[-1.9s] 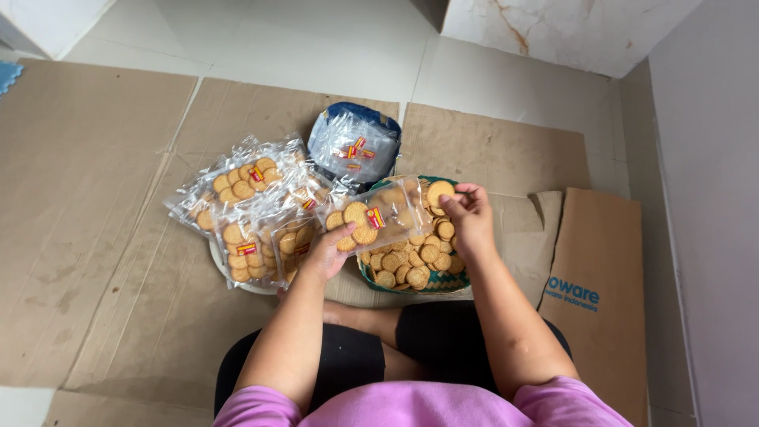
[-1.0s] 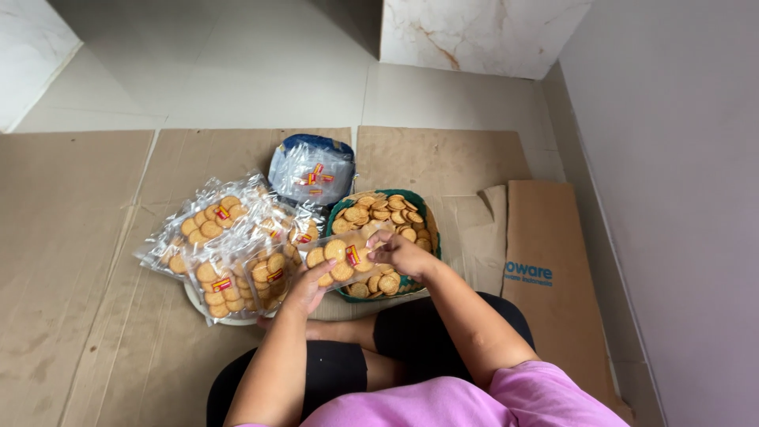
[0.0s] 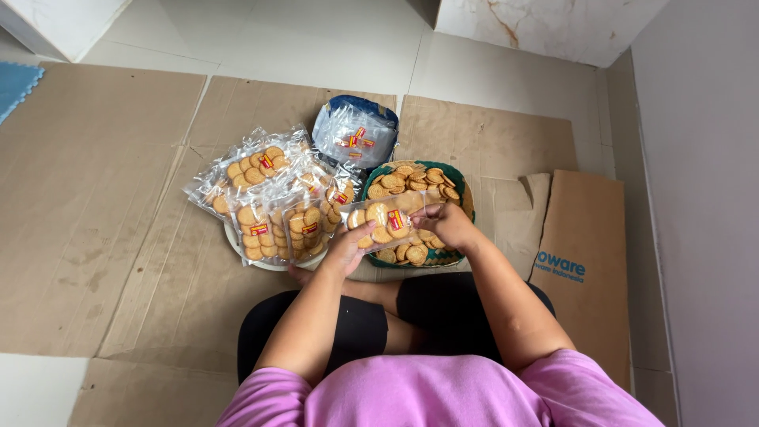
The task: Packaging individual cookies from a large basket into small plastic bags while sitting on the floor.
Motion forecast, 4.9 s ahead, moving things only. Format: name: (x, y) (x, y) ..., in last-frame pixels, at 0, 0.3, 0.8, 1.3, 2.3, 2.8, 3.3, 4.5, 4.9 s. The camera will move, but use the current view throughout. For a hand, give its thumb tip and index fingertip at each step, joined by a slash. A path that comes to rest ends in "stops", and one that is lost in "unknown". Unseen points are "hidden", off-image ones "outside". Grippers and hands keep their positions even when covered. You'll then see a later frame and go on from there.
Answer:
clear plastic cookie bag with red label: (387, 221) (384, 218) (365, 207) (362, 207) (366, 212) (366, 215) (370, 220) (390, 247) (387, 249)
round golden cookie: (398, 225) (392, 224) (371, 212) (368, 211) (370, 217) (372, 220) (378, 225) hidden hidden
round golden cookie: hidden hidden hidden hidden (430, 194) (427, 192) (401, 209) (400, 228) (394, 233)
left hand: (374, 221)/(368, 215) (370, 220)/(365, 215) (348, 212)/(344, 208) (345, 210)/(342, 207) (349, 213)/(345, 212) (352, 216)/(348, 214) (357, 219)/(353, 217) (385, 256)/(383, 244) (387, 256)/(385, 242)
right hand: (411, 224)/(408, 221) (411, 222)/(406, 217) (451, 209)/(449, 209) (415, 238)/(415, 235) (435, 194)/(437, 192) (430, 192)/(438, 186) (413, 199)/(414, 198) (414, 236)/(411, 219) (410, 238)/(401, 222)

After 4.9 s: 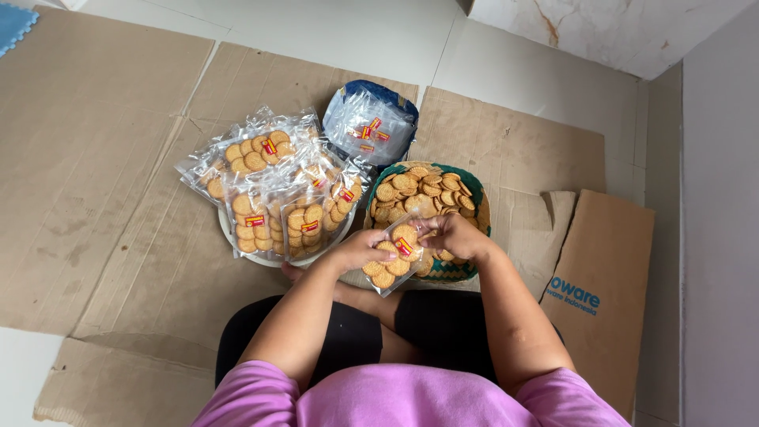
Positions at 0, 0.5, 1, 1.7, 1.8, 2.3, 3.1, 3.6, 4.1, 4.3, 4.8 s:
clear plastic cookie bag with red label: (396, 251) (397, 246) (396, 246) (395, 250) (394, 249) (396, 252) (389, 227) (391, 228) (398, 234) (400, 234) (396, 240)
round golden cookie: (404, 236) (405, 233) (406, 235) (399, 236) (399, 236) (399, 239) (383, 221) (385, 224) (391, 231) (393, 232) hidden
round golden cookie: hidden hidden hidden hidden hidden hidden hidden (432, 212) (451, 193) (438, 193) (423, 210)
left hand: (395, 259)/(394, 243) (393, 257)/(392, 242) (390, 257)/(391, 241) (395, 249)/(395, 241) (395, 248)/(395, 240) (399, 256)/(397, 241) (383, 232)/(382, 219) (387, 235)/(386, 222) (392, 244)/(393, 227) stops
right hand: (421, 244)/(413, 225) (418, 240)/(414, 221) (417, 243)/(415, 225) (412, 236)/(412, 227) (417, 238)/(413, 229) (419, 228)/(406, 220) (422, 255)/(428, 253) (438, 223)/(436, 210) (456, 195)/(462, 186) (442, 198)/(452, 186) (422, 231)/(423, 215)

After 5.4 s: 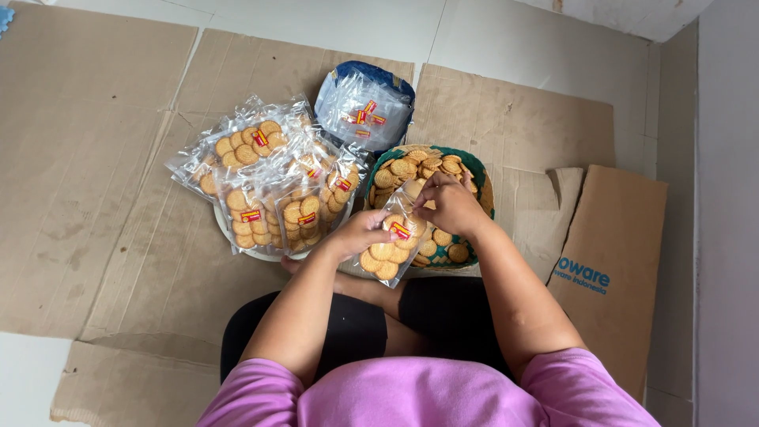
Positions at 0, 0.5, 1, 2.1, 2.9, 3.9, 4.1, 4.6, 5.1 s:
clear plastic cookie bag with red label: (395, 235) (384, 214) (380, 208) (380, 208) (381, 209) (388, 213) (389, 216) (373, 206) (379, 208)
round golden cookie: (412, 195) (395, 201) (389, 190) (388, 189) (391, 191) (400, 202) (402, 205) (382, 189) (388, 189)
left hand: (394, 239)/(398, 219) (377, 222)/(379, 202) (374, 210)/(373, 191) (374, 210)/(371, 195) (376, 214)/(374, 197) (381, 222)/(382, 198) (382, 223)/(385, 199) (367, 211)/(364, 190) (371, 213)/(369, 190)
right hand: (419, 214)/(419, 210) (433, 194)/(433, 188) (435, 224)/(434, 217) (450, 206)/(447, 203) (440, 193)/(441, 188) (457, 169)/(457, 162) (454, 170)/(455, 166) (434, 207)/(433, 206) (423, 211)/(424, 200)

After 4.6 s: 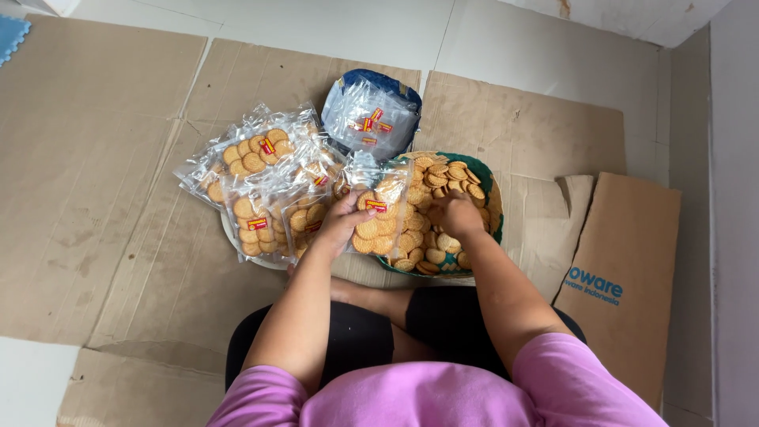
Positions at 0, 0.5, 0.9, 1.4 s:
clear plastic cookie bag with red label: (379, 210) (386, 212) (387, 214) (399, 223)
round golden cookie: (389, 193) (395, 193) (396, 196) (411, 214)
round golden cookie: hidden hidden (443, 194) (428, 176)
left hand: (374, 214)/(371, 194) (378, 217)/(376, 194) (378, 219)/(378, 197) (390, 233)/(398, 208)
right hand: (441, 212)/(440, 210) (430, 215)/(431, 204) (451, 188)/(450, 187) (434, 176)/(440, 169)

